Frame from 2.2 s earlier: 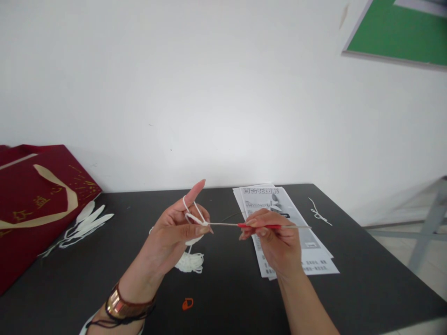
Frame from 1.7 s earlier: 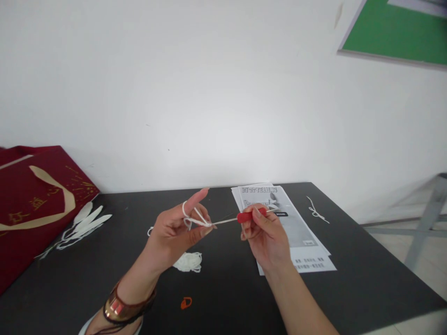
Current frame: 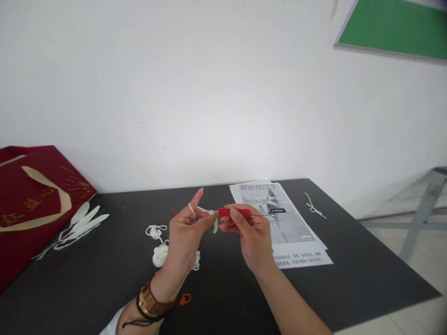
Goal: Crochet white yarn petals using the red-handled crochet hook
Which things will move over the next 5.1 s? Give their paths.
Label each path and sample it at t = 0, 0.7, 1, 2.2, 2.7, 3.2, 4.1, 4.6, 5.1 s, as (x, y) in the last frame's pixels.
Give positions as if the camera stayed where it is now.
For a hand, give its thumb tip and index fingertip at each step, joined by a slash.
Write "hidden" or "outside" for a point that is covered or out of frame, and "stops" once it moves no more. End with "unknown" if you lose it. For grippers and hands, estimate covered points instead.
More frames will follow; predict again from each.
red-handled crochet hook: (234, 213) (232, 217) (242, 210) (245, 214) (244, 213) (244, 212) (244, 213) (241, 212) (236, 212)
white yarn crochet petal: (215, 222) (205, 226) (201, 223) (199, 229) (200, 225) (201, 226) (202, 228) (210, 224) (215, 226)
left hand: (217, 212)/(202, 189) (208, 215)/(206, 190) (206, 214)/(202, 186) (206, 220)/(202, 187) (206, 214)/(194, 180) (208, 215)/(194, 181) (210, 218)/(198, 182) (212, 216)/(199, 184) (217, 217)/(202, 186)
right hand: (231, 210)/(226, 208) (229, 216)/(225, 213) (239, 210)/(235, 208) (244, 214)/(241, 212) (241, 209)/(239, 208) (243, 206)/(240, 207) (242, 207)/(239, 210) (241, 206)/(238, 206) (235, 207)/(231, 208)

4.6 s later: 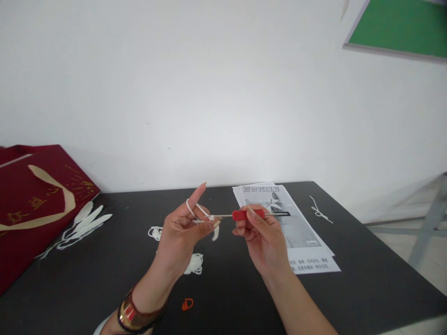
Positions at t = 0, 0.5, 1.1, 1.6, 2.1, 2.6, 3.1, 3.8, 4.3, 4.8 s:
red-handled crochet hook: (248, 215) (242, 215) (241, 218) (244, 216) (242, 213) (242, 215) (231, 232) (251, 221) (253, 223) (243, 214)
white yarn crochet petal: (216, 227) (221, 229) (220, 230) (217, 231) (215, 229) (216, 229) (210, 231) (203, 233) (199, 237) (205, 233)
left hand: (218, 219)/(204, 186) (223, 220)/(207, 187) (221, 220)/(209, 188) (219, 219)/(206, 185) (218, 218)/(205, 185) (221, 219)/(209, 187) (216, 220)/(212, 190) (209, 222)/(205, 188) (202, 230)/(206, 192) (213, 227)/(210, 189)
right hand: (248, 209)/(245, 208) (242, 210)/(236, 211) (240, 214)/(236, 213) (243, 211)/(238, 212) (243, 208)/(237, 209) (242, 209)/(236, 210) (229, 238)/(222, 229) (251, 219)/(246, 216) (255, 220)/(250, 220) (245, 208)/(240, 211)

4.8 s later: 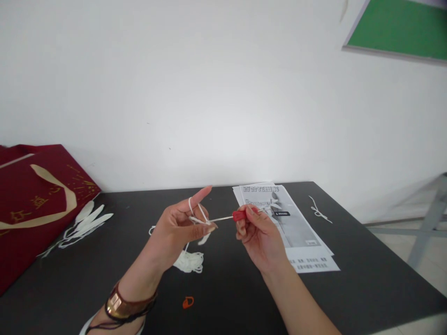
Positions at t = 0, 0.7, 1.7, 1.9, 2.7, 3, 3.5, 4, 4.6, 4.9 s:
red-handled crochet hook: (244, 213) (241, 212) (242, 213) (241, 213) (242, 212) (241, 213) (238, 227) (238, 217) (251, 214) (257, 213)
white yarn crochet petal: (207, 232) (217, 228) (214, 229) (215, 229) (214, 230) (214, 231) (214, 227) (212, 225) (219, 233) (219, 234)
left hand: (215, 226)/(212, 188) (223, 218)/(218, 191) (225, 221)/(217, 192) (225, 220)/(212, 187) (223, 221)/(214, 191) (225, 222)/(210, 187) (222, 215)/(209, 189) (218, 214)/(203, 183) (227, 228)/(220, 194) (230, 230)/(223, 197)
right hand: (246, 207)/(241, 210) (243, 207)/(236, 209) (244, 207)/(237, 208) (242, 207)/(236, 210) (244, 206)/(239, 207) (241, 207)/(236, 210) (233, 227)/(226, 218) (237, 218)/(234, 214) (255, 208)/(246, 212) (261, 206)/(255, 214)

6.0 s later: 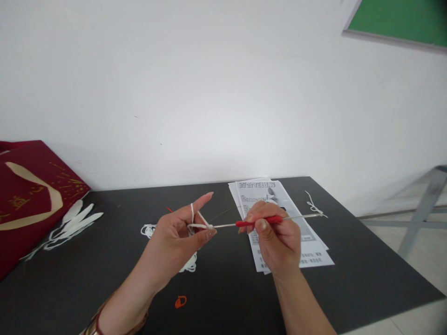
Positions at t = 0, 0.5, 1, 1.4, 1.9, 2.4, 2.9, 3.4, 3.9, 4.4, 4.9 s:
red-handled crochet hook: (259, 221) (244, 241) (229, 250) (238, 244) (244, 223) (239, 223) (225, 250) (234, 252) (254, 238) (260, 229) (248, 209)
white yarn crochet petal: (209, 231) (207, 224) (207, 216) (205, 220) (207, 220) (206, 220) (202, 219) (199, 222) (202, 229) (203, 239) (210, 222)
left hand: (218, 227)/(217, 207) (213, 220)/(211, 214) (211, 213)/(197, 186) (203, 212)/(196, 182) (202, 214)/(193, 180) (199, 213)/(193, 179) (192, 214)/(184, 178) (194, 214)/(189, 181) (196, 221)/(198, 188) (197, 229)/(204, 195) (210, 230)/(214, 197)
right hand: (258, 218)/(250, 222) (237, 243)/(228, 240) (226, 252)/(211, 239) (235, 249)/(224, 238) (246, 222)/(239, 219) (238, 223)/(234, 219) (226, 257)/(211, 250) (231, 255)/(219, 244) (249, 239)/(241, 235) (263, 226)/(254, 227) (250, 202)/(242, 205)

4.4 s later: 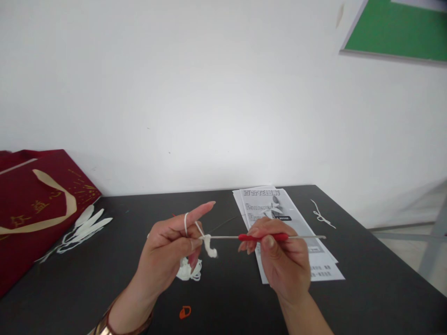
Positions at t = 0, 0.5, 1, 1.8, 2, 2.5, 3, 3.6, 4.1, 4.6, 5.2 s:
red-handled crochet hook: (263, 237) (252, 218) (248, 219) (244, 219) (244, 221) (241, 219) (228, 245) (248, 227) (252, 229) (250, 228) (246, 225)
white yarn crochet petal: (209, 246) (216, 230) (212, 231) (210, 223) (207, 228) (211, 226) (209, 229) (200, 228) (195, 229) (198, 234) (196, 229)
left hand: (204, 236)/(210, 203) (215, 237)/(219, 205) (214, 227)/(221, 211) (219, 224)/(213, 198) (216, 223)/(216, 204) (215, 221)/(203, 199) (211, 218)/(201, 194) (205, 220)/(200, 192) (204, 224)/(198, 192) (207, 225)/(204, 190) (204, 224)/(204, 195)
right hand: (266, 235)/(257, 236) (253, 211)/(246, 213) (249, 212)/(242, 214) (246, 212)/(238, 213) (246, 214)/(238, 216) (243, 213)/(236, 214) (229, 249)/(217, 238) (248, 226)/(242, 221) (251, 229)/(246, 227) (249, 229)/(245, 227) (247, 225)/(242, 223)

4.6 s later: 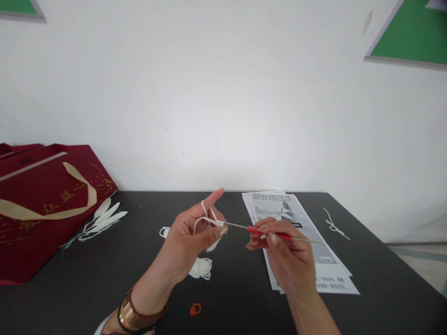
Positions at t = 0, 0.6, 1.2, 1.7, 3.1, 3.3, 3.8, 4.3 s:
red-handled crochet hook: (270, 234) (265, 230) (264, 228) (259, 226) (246, 249) (245, 247) (257, 234) (264, 227)
white yarn crochet petal: (218, 234) (215, 229) (221, 233) (230, 236) (228, 234) (224, 236) (218, 234) (215, 233)
right hand: (269, 234)/(265, 232) (266, 230)/(261, 228) (262, 219)/(255, 220) (259, 220)/(252, 220) (243, 248)/(234, 233) (243, 254)/(234, 242) (256, 234)/(251, 229) (266, 225)/(260, 221)

